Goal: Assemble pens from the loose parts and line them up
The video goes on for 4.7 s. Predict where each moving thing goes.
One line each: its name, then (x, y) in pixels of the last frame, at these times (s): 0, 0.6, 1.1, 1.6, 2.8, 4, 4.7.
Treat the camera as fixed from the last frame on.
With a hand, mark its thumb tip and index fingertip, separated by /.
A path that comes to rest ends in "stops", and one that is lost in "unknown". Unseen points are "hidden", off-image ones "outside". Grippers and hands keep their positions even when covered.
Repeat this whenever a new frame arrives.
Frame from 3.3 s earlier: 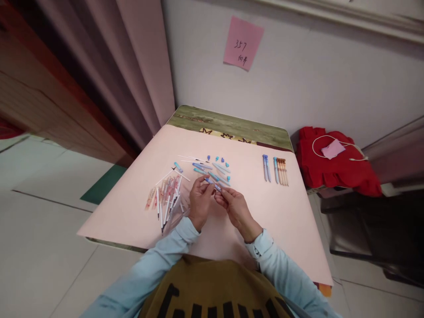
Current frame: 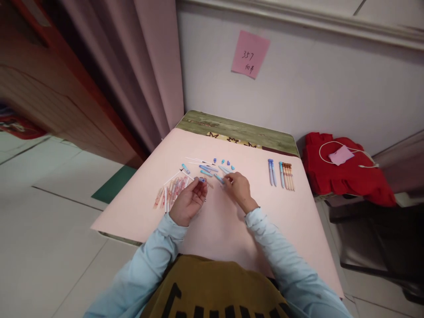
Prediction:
blue upper pen barrel: (201, 180) (194, 184) (192, 182) (191, 181) (169, 182) (204, 184) (200, 182)
teal upper pen barrel: (219, 178) (220, 188) (220, 196) (225, 197) stops
left hand: (198, 180)/(199, 179) (192, 184)/(194, 182) (189, 182)/(190, 181) (188, 181)/(190, 180) (168, 184)/(174, 177) (208, 181)/(209, 179) (200, 177)/(199, 177)
right hand: (226, 180)/(226, 181) (230, 181)/(230, 183) (225, 197)/(226, 197) (236, 197)/(237, 195) (197, 178)/(196, 178) (226, 193)/(225, 197) (241, 201)/(239, 199)

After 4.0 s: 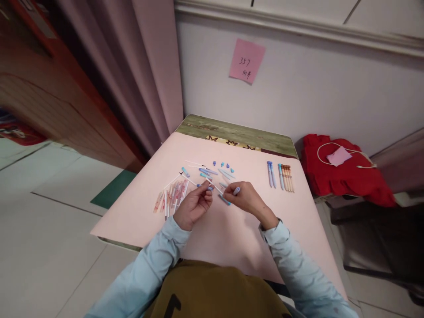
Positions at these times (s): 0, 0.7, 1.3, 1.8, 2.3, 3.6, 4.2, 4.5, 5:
blue upper pen barrel: (205, 186) (201, 184) (202, 184) (206, 187) (206, 186) (208, 185) (207, 185) (207, 185) (215, 188)
lavender lower pen barrel: (235, 192) (233, 197) (236, 196) (235, 196) (236, 201) (239, 201) (239, 201) (240, 201) (233, 199)
white ink refill: (215, 186) (214, 183) (214, 184) (216, 185) (220, 189) (223, 188) stops
left hand: (208, 183)/(209, 181) (201, 180)/(199, 179) (201, 180)/(199, 179) (205, 182)/(204, 181) (210, 183)/(209, 183) (212, 183)/(211, 183) (211, 183)/(210, 183) (211, 183)/(211, 182) (219, 186)/(220, 185)
right hand: (227, 195)/(226, 199) (242, 203)/(239, 201) (245, 203)/(242, 202) (244, 204)/(241, 201) (243, 209)/(239, 206) (246, 208)/(242, 205) (244, 209)/(242, 204) (245, 208)/(243, 204) (241, 206)/(239, 203)

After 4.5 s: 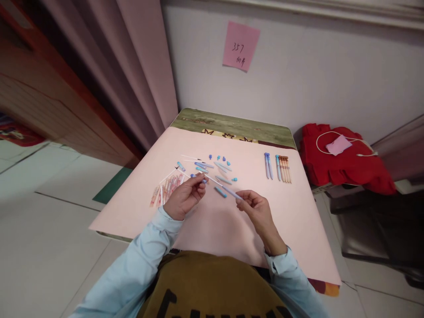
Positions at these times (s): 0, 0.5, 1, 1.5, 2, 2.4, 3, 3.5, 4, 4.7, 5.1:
blue upper pen barrel: (199, 178) (208, 181) (209, 181) (213, 183) (210, 183) (207, 182) (211, 185) (213, 184) (214, 185) (215, 185) (214, 189)
lavender lower pen barrel: (233, 193) (226, 191) (232, 194) (231, 189) (223, 190) (223, 191) (224, 194) (226, 197) (223, 199) (223, 199) (220, 202)
white ink refill: (214, 180) (216, 181) (222, 187) hidden hidden hidden hidden hidden hidden hidden hidden
left hand: (203, 176)/(203, 176) (211, 180)/(212, 178) (210, 182)/(212, 176) (218, 183)/(218, 182) (216, 184)/(217, 184) (213, 183)/(215, 183) (218, 186)/(219, 186) (220, 189)/(220, 189) (221, 191)/(224, 193) (221, 189)/(223, 192) (216, 187)/(220, 188)
right hand: (237, 200)/(236, 196) (233, 198)/(232, 196) (239, 201)/(238, 197) (238, 194)/(239, 190) (232, 193)/(231, 198) (227, 198)/(231, 192) (230, 198)/(231, 201) (228, 202)/(229, 199) (226, 202)/(222, 208) (223, 205)/(226, 209) (221, 208)/(224, 214)

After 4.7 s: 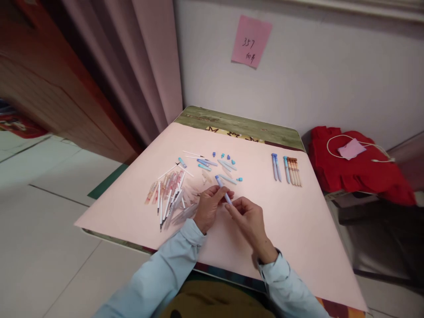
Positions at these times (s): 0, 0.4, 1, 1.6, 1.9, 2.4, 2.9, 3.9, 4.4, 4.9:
blue upper pen barrel: (219, 182) (218, 187) (214, 186) (215, 196) (212, 194) (221, 197) (226, 197) (227, 197) (228, 182) (264, 162)
lavender lower pen barrel: (228, 199) (224, 201) (220, 201) (214, 217) hidden hidden hidden (223, 223) (230, 204) (263, 177)
dark blue pen topper: (229, 157) (229, 157) (229, 157) (228, 156) (231, 153) (230, 182) (232, 185) (228, 184) (226, 171) (264, 152)
left hand: (225, 186)/(228, 191) (221, 183)/(224, 186) (217, 184)/(221, 188) (218, 202)/(222, 202) (218, 202)/(219, 200) (223, 205)/(223, 200) (225, 207)/(226, 200) (228, 204)/(228, 201) (230, 191)/(227, 189) (239, 197)/(236, 188)
right hand: (228, 205)/(231, 210) (225, 209)/(228, 216) (223, 211)/(224, 218) (230, 158)/(228, 156) (233, 155)/(231, 155) (232, 181)/(230, 179) (234, 182)/(232, 181) (241, 186)/(237, 182) (229, 213)/(231, 214) (262, 188)/(263, 191)

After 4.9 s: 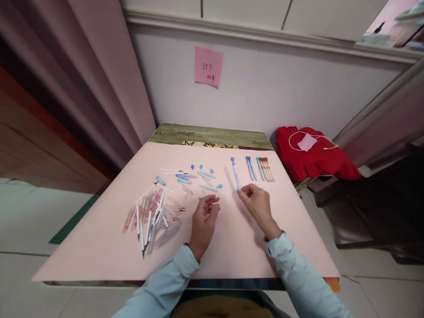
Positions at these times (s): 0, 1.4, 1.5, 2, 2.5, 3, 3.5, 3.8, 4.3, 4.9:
blue upper pen barrel: (235, 169) (244, 165) stops
lavender lower pen barrel: (237, 182) hidden hidden (246, 176) stops
dark blue pen topper: (233, 160) (242, 159) stops
lavender lower pen barrel: (190, 175) (190, 175) (190, 175) (189, 178) (212, 189) (207, 192) (195, 178) stops
blue upper pen barrel: (182, 177) (182, 177) (182, 177) (182, 177) (182, 177) (182, 177) (182, 177) (181, 178) (197, 178) (201, 201)
left hand: (218, 205)/(215, 197) (218, 213)/(219, 212) (218, 214)/(219, 212) (211, 213)/(215, 215) (207, 205)/(198, 193) (207, 204)/(205, 202) (209, 215)/(212, 220) (209, 213)/(211, 219) (202, 207)/(202, 205) (202, 200)/(199, 193)
right hand: (239, 192)/(241, 194) (241, 175)/(244, 177) (231, 175)/(233, 178) (196, 178)/(196, 178) (216, 187)/(217, 185) (207, 195)/(206, 193) (197, 179)/(199, 177) (188, 178)/(190, 179) (200, 182)/(202, 184) (216, 191)/(215, 192)

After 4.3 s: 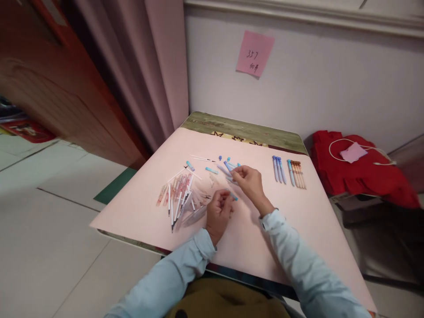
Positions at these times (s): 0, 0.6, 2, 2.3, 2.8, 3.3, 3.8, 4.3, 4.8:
blue upper pen barrel: (229, 167) (232, 189) (234, 188) (232, 189) (244, 204) (235, 194) (233, 194) (231, 192) (229, 187)
left hand: (232, 196)/(231, 195) (233, 189)/(229, 182) (226, 184)/(227, 185) (229, 189)/(229, 189) (242, 204)/(244, 203) (233, 193)/(237, 193) (232, 193)/(235, 193) (230, 190)/(232, 192) (227, 187)/(229, 188)
right hand: (231, 172)/(231, 174) (247, 183)/(244, 185) (236, 192)/(237, 192) (237, 195)/(238, 192) (232, 183)/(233, 185) (231, 181)/(233, 185) (228, 181)/(230, 185) (235, 177)/(235, 179) (239, 197)/(241, 201)

